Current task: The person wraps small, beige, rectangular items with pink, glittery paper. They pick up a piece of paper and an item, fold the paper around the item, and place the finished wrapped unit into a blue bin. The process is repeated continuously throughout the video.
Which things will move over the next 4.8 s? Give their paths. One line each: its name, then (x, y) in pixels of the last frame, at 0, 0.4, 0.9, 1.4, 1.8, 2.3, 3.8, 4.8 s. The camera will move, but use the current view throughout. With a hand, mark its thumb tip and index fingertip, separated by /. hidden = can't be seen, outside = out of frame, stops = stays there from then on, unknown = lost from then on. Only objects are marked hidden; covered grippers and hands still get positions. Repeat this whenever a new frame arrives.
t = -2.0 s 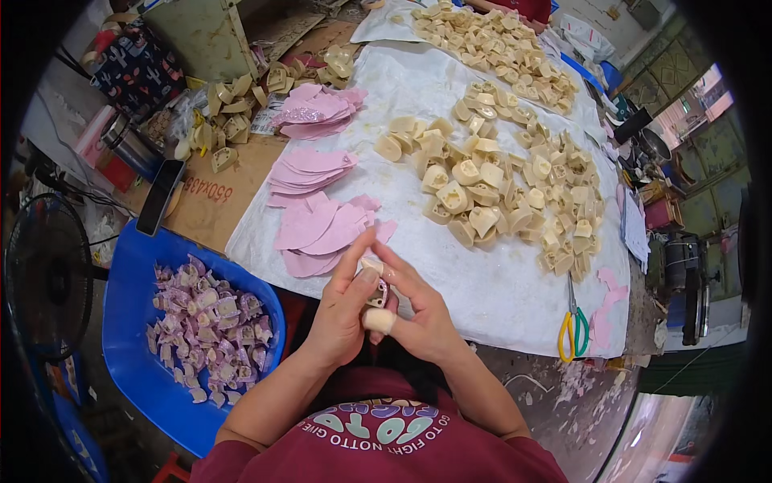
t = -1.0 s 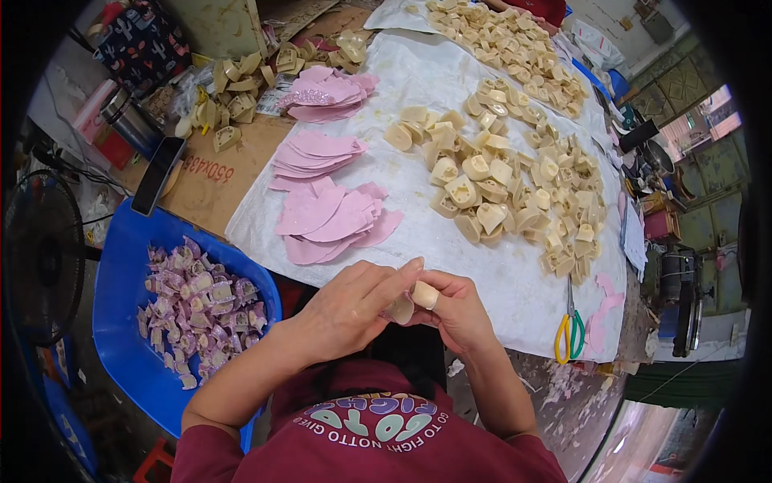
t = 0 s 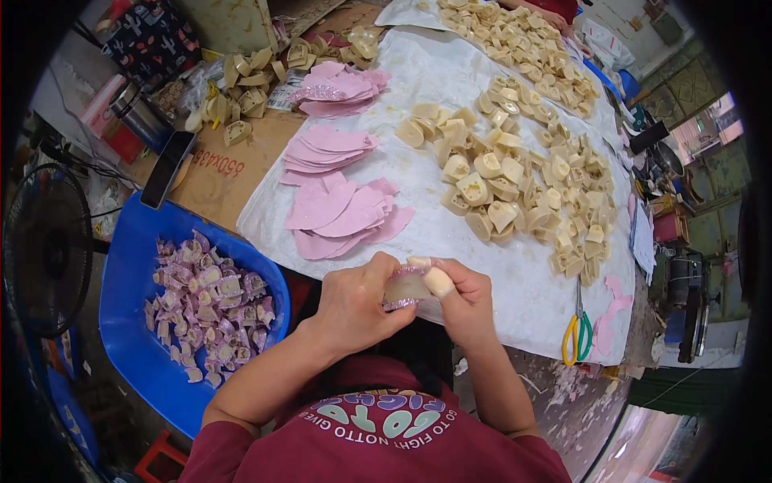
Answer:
left hand: (408, 302)/(395, 271) (415, 289)/(388, 266) (406, 291)/(395, 269) (402, 288)/(409, 256) (408, 291)/(418, 263) (407, 298)/(402, 286) (197, 278)/(182, 261) (338, 221)/(352, 208)
right hand: (426, 276)/(412, 263) (424, 268)/(410, 249) (420, 282)/(407, 255) (423, 279)/(402, 298) (430, 268)/(409, 298) (428, 287)/(424, 270) (360, 243)/(355, 202) (421, 213)/(427, 180)

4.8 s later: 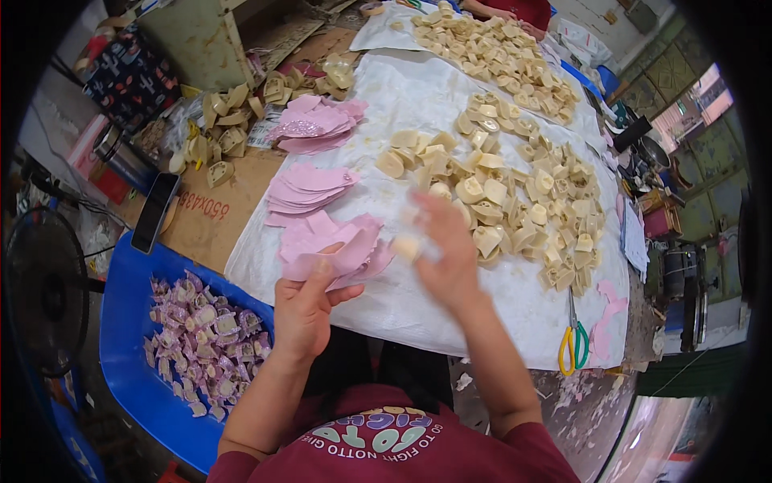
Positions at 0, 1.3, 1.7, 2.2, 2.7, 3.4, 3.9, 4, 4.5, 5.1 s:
pink glitter paper piece: (339, 256) (466, 162) (445, 212) (352, 270) (364, 305) (376, 308) (386, 301) (388, 301) (386, 332) (394, 317)
beige plastic block: hidden (497, 223) (444, 250) (394, 328) (388, 338) (402, 337) (399, 314) (402, 313) (400, 324) (406, 320)
left hand: (325, 262)/(339, 245) (461, 163)/(465, 158) (440, 214)/(450, 190) (337, 265)/(352, 246) (351, 306)/(383, 278) (368, 311)/(397, 281) (376, 303)/(393, 293) (376, 302)/(392, 296) (384, 318)/(391, 312) (390, 314)/(405, 299)
right hand: (407, 246)/(411, 214) (509, 246)/(509, 227) (448, 265)/(447, 233) (403, 343)/(408, 308) (397, 347)/(408, 328) (407, 345)/(426, 333) (415, 333)/(421, 314) (416, 332)/(421, 314) (417, 337)/(419, 323) (414, 321)/(419, 308)

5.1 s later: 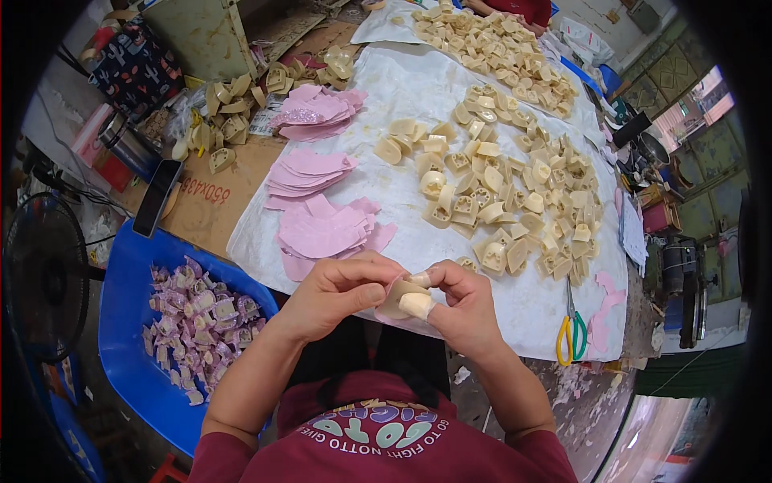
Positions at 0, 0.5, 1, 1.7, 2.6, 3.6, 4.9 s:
pink glitter paper piece: (388, 296) (406, 293) (426, 289) (386, 284) (375, 290) (365, 288) (372, 290)
beige plastic block: (401, 299) (400, 295) (396, 318) (394, 284) (382, 289) (377, 280) (383, 293)
left hand: (384, 292)/(399, 277) (388, 287)/(390, 283) (385, 334)/(384, 326) (384, 298)/(392, 289) (384, 288)/(378, 283) (357, 266)/(383, 248) (374, 285)/(364, 229)
right hand: (409, 301)/(414, 288) (402, 303)/(410, 292) (437, 312)/(421, 267) (405, 298)/(406, 270) (399, 290)/(397, 278) (391, 306)/(390, 292) (381, 313)/(374, 263)

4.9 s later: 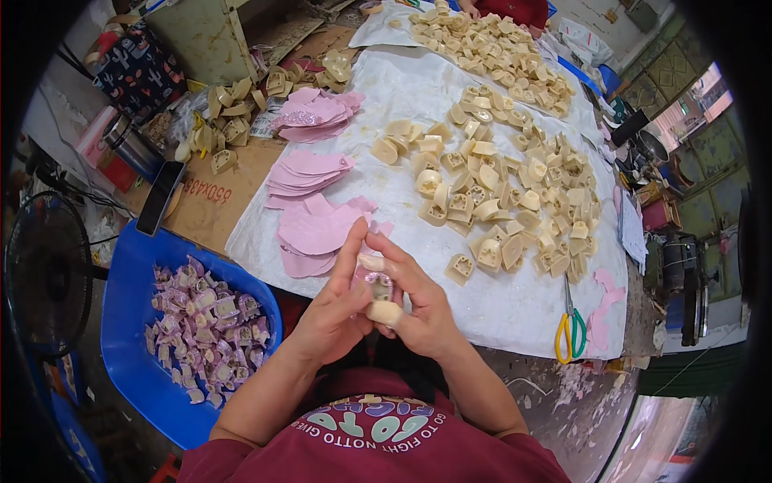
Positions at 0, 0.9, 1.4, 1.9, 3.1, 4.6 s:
pink glitter paper piece: (367, 283) (392, 313) (390, 313) (389, 285) (384, 264) (376, 284)
beige plastic block: (378, 286) (402, 310) (396, 305) (395, 297) (385, 277) (377, 290)
left hand: (367, 277)/(359, 225) (385, 318)/(412, 273) (381, 323)/(386, 291) (396, 313)/(379, 281) (377, 287)/(370, 241) (374, 301)/(374, 287)
right hand: (375, 306)/(369, 256) (415, 283)/(400, 285) (405, 293)/(397, 284) (415, 278)/(402, 270) (406, 284)/(388, 283) (399, 298)/(390, 290)

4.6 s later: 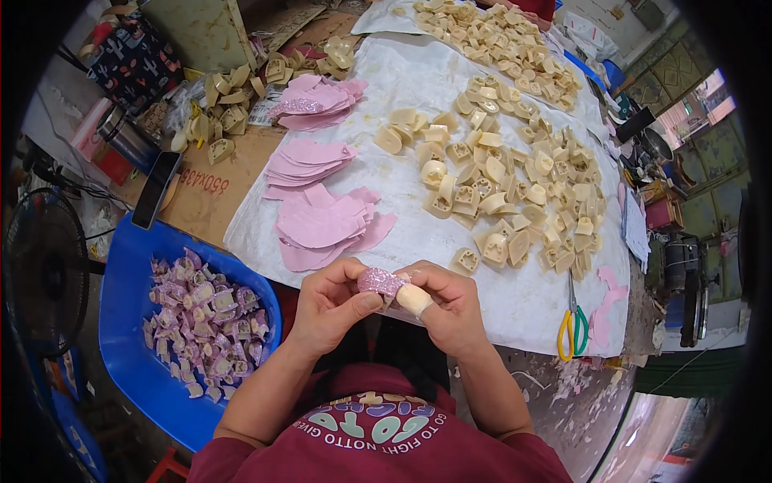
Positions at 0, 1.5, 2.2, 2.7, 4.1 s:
pink glitter paper piece: (380, 281) (371, 279) (224, 286) hidden hidden
beige plastic block: (381, 287) (377, 283) (223, 288) hidden hidden
pink glitter paper piece: (326, 225) (326, 225) (326, 225) (320, 218) (391, 254)
beige plastic block: (466, 260) (466, 260) (466, 260) (466, 260) (486, 263)
left hand: (378, 299)/(377, 284) (380, 300)/(373, 251) (223, 302)/(215, 273) (293, 254)/(275, 214) (365, 244)/(383, 232)
right hand: (404, 296)/(394, 287) (393, 282)/(385, 265) (364, 276)/(368, 230) (330, 238)/(332, 225) (485, 272)/(495, 254)

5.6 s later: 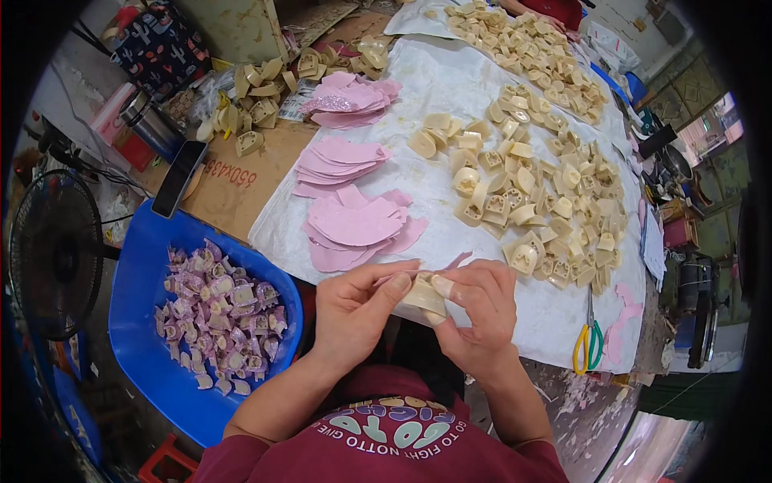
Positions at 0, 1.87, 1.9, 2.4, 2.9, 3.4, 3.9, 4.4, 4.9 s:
pink glitter paper piece: (416, 272) hidden hidden (446, 302) (414, 295) (405, 286) (422, 306) (404, 299) (404, 295)
beige plastic block: (423, 299) (427, 290) (428, 292) (429, 324) (426, 294) (413, 293) (429, 299) (416, 299) (417, 297)
left hand: (402, 278)/(415, 265) (408, 288)/(411, 281) (408, 290)/(410, 284) (409, 339)/(415, 331) (409, 309)/(417, 303) (404, 302)/(409, 292) (412, 304)/(409, 291) (410, 298)/(411, 290) (406, 297)/(404, 283)
right hand: (436, 303)/(446, 288) (417, 304)/(429, 293) (418, 304)/(430, 292) (460, 305)/(445, 296) (438, 310)/(430, 287) (433, 306)/(425, 284) (445, 309)/(429, 291) (426, 303)/(431, 293) (430, 297)/(428, 291)

